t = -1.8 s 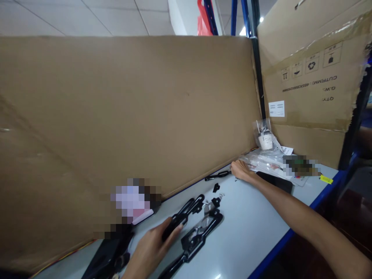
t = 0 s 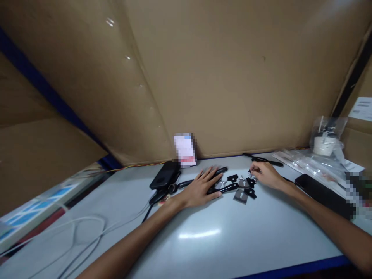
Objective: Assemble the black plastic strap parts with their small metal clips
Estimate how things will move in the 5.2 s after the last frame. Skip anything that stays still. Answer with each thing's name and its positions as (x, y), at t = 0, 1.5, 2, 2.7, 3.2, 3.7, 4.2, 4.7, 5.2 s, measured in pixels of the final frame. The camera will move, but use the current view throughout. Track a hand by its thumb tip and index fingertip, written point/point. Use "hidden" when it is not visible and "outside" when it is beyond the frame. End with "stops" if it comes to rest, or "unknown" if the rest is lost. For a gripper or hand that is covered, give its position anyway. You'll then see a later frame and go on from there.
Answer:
black two-handled strap body: (215, 191) (221, 184) (222, 194) (233, 213) (235, 213) (240, 212) (237, 211) (237, 216) (238, 215)
slotted metal plate: (241, 197) hidden hidden (249, 184) (248, 183) (249, 184) (241, 189) (238, 206) (238, 209)
slotted metal plate: (244, 184) hidden hidden (247, 171) stops
left hand: (221, 194)/(223, 175) (221, 181)/(216, 183) (221, 189)/(216, 194) (223, 187)/(223, 194) (229, 207)/(231, 206) (233, 218)/(238, 206) (236, 218)/(226, 212) (238, 228)/(225, 213) (237, 221)/(226, 211)
right hand: (252, 172)/(249, 172) (231, 202)/(234, 204) (246, 177)/(249, 183) (247, 185)/(252, 179) (246, 188)/(244, 182) (244, 186)/(239, 179) (240, 192)/(233, 184) (236, 204)/(236, 203) (236, 204)/(232, 209)

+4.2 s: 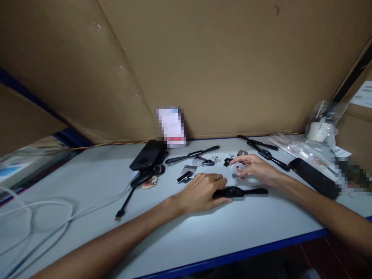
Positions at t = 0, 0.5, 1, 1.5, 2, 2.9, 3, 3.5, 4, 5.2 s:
slotted metal plate: (237, 171) (233, 187) (232, 190) (232, 192) (232, 192) (232, 192) (232, 192) hidden hidden hidden
black cap clip: hidden hidden (259, 167) (259, 167) (259, 167) (255, 168) (244, 174) (233, 191) stops
left hand: (231, 199)/(220, 193) (233, 208)/(219, 194) (232, 202)/(220, 192) stops
right hand: (236, 174)/(229, 166) (231, 186)/(231, 184) (232, 185)/(227, 190) (234, 188)/(233, 190) (233, 187)/(232, 188) (255, 173)/(253, 169) (245, 173)/(241, 173) (242, 156)/(234, 155) unknown

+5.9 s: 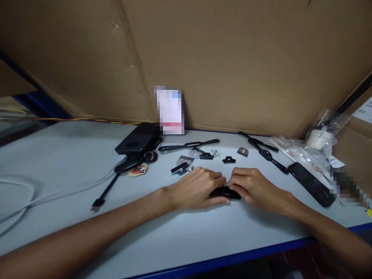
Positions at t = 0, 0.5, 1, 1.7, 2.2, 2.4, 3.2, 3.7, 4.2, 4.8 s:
left hand: (230, 202)/(218, 190) (231, 199)/(218, 190) (231, 199)/(216, 190) (231, 199)/(219, 190) (231, 200)/(219, 190) (231, 198)/(219, 190) (229, 197)/(218, 190) (230, 197)/(215, 190) (228, 195)/(220, 188) (227, 195)/(225, 185)
right hand: (231, 184)/(231, 194) (232, 187)/(232, 192) (234, 183)/(237, 189) (232, 183)/(228, 185) (231, 190)/(227, 189) (231, 185)/(231, 191) (230, 183)/(235, 186) (232, 180)/(234, 184) (236, 179)/(237, 188) (240, 178)/(235, 181)

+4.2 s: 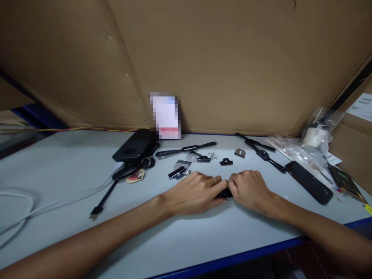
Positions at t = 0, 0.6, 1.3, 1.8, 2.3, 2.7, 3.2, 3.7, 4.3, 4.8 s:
right hand: (234, 180)/(235, 189) (237, 179)/(232, 182) (236, 184)/(234, 190) (240, 186)/(235, 191) (238, 190)/(233, 194) (239, 187)/(234, 190) (236, 189)/(233, 194) (231, 191)/(231, 186) (227, 183)/(235, 183) (241, 176)/(247, 185)

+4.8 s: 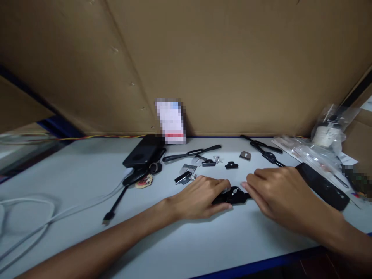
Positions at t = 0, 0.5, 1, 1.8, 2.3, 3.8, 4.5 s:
black two-handled strap body: (235, 198) (235, 196) (235, 197) (233, 187) (233, 188) (234, 189) (234, 185)
black cap clip: (235, 195) (235, 194) (235, 195) (234, 184) (233, 186) (234, 187) (234, 183)
small metal thumb screw: (235, 191) (235, 191) (235, 192) (233, 183) (232, 185) (233, 182) (233, 181)
left hand: (232, 204)/(226, 193) (225, 191)/(225, 192) (222, 197)/(228, 191) (216, 192)/(230, 182) (214, 194)/(228, 183) (220, 191)/(227, 190) (219, 190)/(228, 178)

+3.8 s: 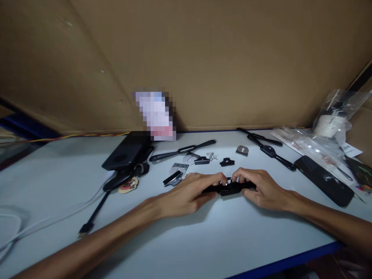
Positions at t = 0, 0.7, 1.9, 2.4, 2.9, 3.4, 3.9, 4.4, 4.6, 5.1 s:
black two-handled strap body: (230, 188) (230, 185) (229, 184) (228, 184) (228, 184) (229, 186) (234, 178) (259, 145) stops
black two-handled strap body: (186, 149) (186, 149) (186, 149) (186, 149) (186, 149) (186, 149) (186, 149) (186, 149) (184, 150) (199, 152)
black cap clip: (230, 186) (230, 182) (228, 182) (228, 182) (228, 182) (229, 184) (233, 176) (259, 143) stops
black cap clip: (202, 161) (202, 161) (202, 161) (202, 161) (202, 161) (202, 161) (202, 161) (202, 161) (202, 161) (211, 166)
small metal thumb screw: (229, 181) (229, 180) (228, 179) (228, 179) (229, 180) (229, 179) (230, 173) (259, 142) hidden hidden
left hand: (214, 192)/(223, 190) (214, 190)/(224, 177) (214, 186)/(220, 176) (215, 187)/(218, 182) (214, 188)/(220, 184) (215, 190)/(226, 184) (209, 183)/(220, 166) (216, 179)/(224, 171) (206, 162)/(206, 148) (219, 179)/(224, 163)
right hand: (247, 190)/(234, 185) (244, 184)/(232, 179) (242, 183)/(228, 175) (242, 182)/(228, 174) (245, 185)/(234, 182) (244, 185)/(227, 176) (245, 179)/(229, 171) (265, 154)/(259, 145) (253, 155)/(248, 145) (235, 179)/(231, 162)

